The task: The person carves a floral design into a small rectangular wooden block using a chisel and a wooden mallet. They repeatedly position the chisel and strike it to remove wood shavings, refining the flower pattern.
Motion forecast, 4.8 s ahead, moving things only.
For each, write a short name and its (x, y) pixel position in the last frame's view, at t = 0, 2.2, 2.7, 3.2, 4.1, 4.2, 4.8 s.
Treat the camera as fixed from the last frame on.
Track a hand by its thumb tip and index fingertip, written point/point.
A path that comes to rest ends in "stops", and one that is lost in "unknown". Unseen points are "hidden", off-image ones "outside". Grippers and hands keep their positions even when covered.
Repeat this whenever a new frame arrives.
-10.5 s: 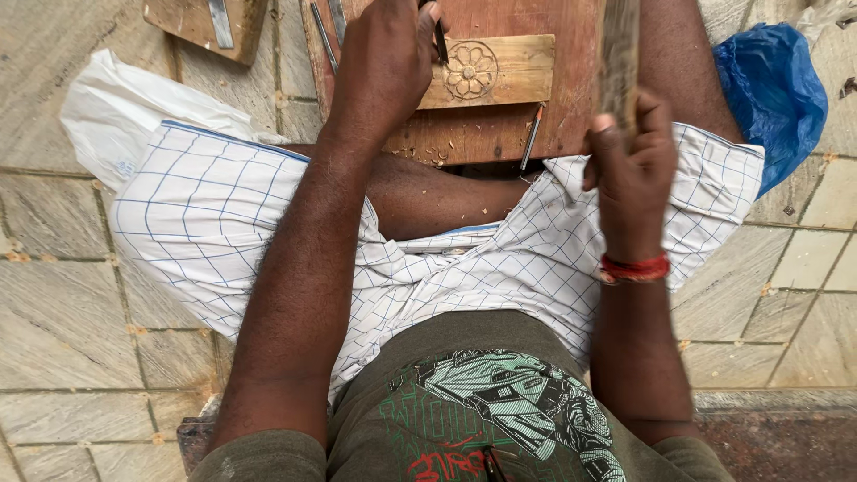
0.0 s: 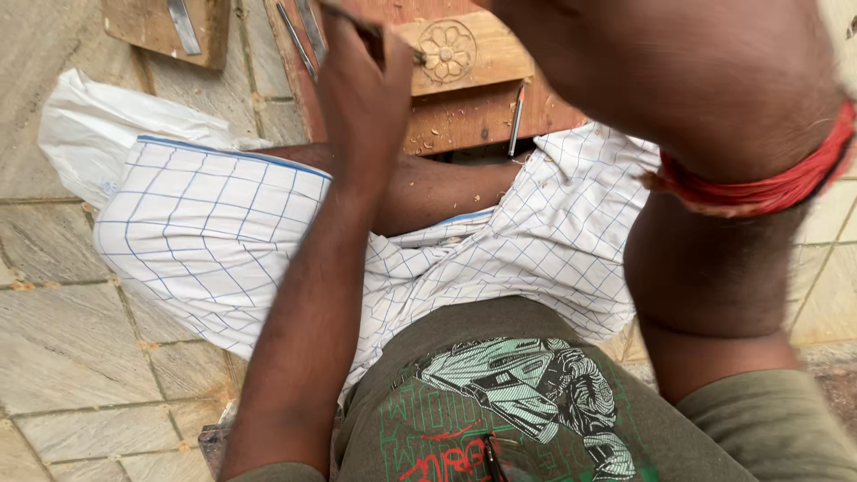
flat wooden mallet stick: hidden hidden hidden hidden (636, 62) (658, 58) (458, 233)
thin dark metal carving chisel: (371, 32) (410, 46) (415, 35) (397, 70) (461, 210) (467, 225) (446, 130)
left hand: (392, 27)/(374, 23) outside outside (419, 64)/(404, 56) (458, 181)/(455, 198) (474, 186)/(472, 197) (457, 139)/(455, 133)

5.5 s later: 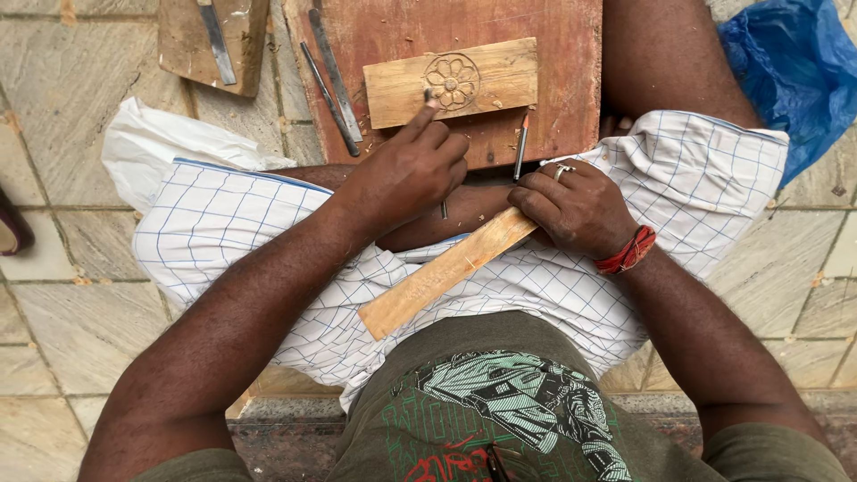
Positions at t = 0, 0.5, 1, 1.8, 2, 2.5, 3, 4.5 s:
flat wooden mallet stick: (458, 266) (449, 243) (440, 280) (438, 257) (437, 230) (445, 228) (438, 230) (636, 62)
thin dark metal carving chisel: (437, 154) (431, 155) (430, 153) (430, 151) (424, 151) (421, 153) (417, 154) (410, 59)
left hand: (445, 164)/(439, 166) (444, 167)/(440, 165) (443, 169)/(441, 164) (437, 167)/(436, 163) (426, 168)/(434, 161) (424, 164)/(430, 161) (423, 162)/(427, 161) (431, 101)/(407, 48)
right hand: (513, 214)/(517, 194) (510, 205)/(518, 189) (495, 224)/(504, 206) (492, 210)/(506, 198) (495, 209)/(509, 196) (508, 205)/(520, 194) (506, 204)/(518, 196) (614, 97)/(638, 56)

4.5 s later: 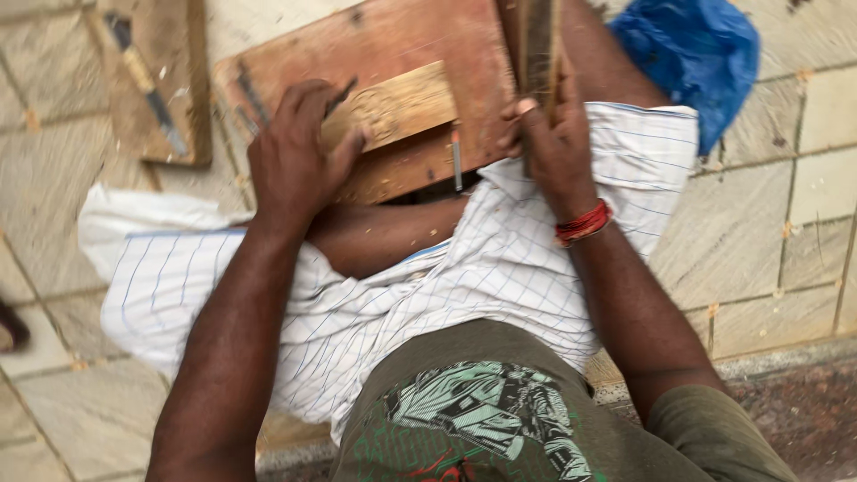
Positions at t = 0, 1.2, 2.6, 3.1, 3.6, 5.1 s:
wooden block with carved flower: (384, 111) (225, 79) (176, 129) (168, 132) (160, 135) (186, 111)
flat wooden mallet stick: (540, 67) (587, 123) (344, 178) (298, 197) (482, 107) (470, 144)
thin dark metal carving chisel: (335, 102) (173, 77) hidden hidden hidden (112, 106)
left hand: (363, 134)/(331, 93) (262, 82)/(194, 52) (101, 95)/(130, 101) unknown
right hand: (527, 102)/(543, 62) (523, 234)/(540, 195) (433, 221)/(389, 197) (410, 237)/(359, 215) (499, 222)/(533, 151) (494, 231)/(500, 182)

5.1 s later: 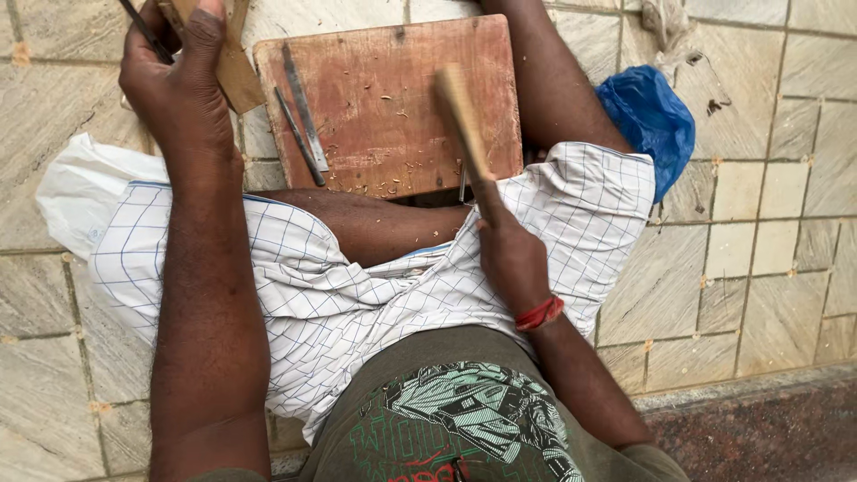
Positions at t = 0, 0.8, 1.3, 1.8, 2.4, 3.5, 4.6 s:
wooden block with carved flower: (225, 51) (432, 106) (423, 107) (426, 104) (432, 100) (415, 102) (409, 110)
flat wooden mallet stick: (471, 147) (628, 117) (623, 122) (578, 132) (519, 161) (517, 129) (493, 166)
thin dark metal carving chisel: (145, 29) (409, 85) (403, 88) (403, 87) (401, 84) (380, 79) (376, 84)
left hand: (210, 8)/outside (419, 154)/(403, 77) (403, 150)/(390, 80) (400, 149)/(389, 81) (404, 143)/(395, 75) (399, 141)/(373, 77) (395, 141)/(370, 80)
right hand: (483, 230)/(494, 185) (573, 207)/(620, 173) (576, 201)/(624, 165) (557, 212)/(599, 169) (526, 238)/(535, 198) (534, 234)/(548, 200) (517, 256)/(521, 219)

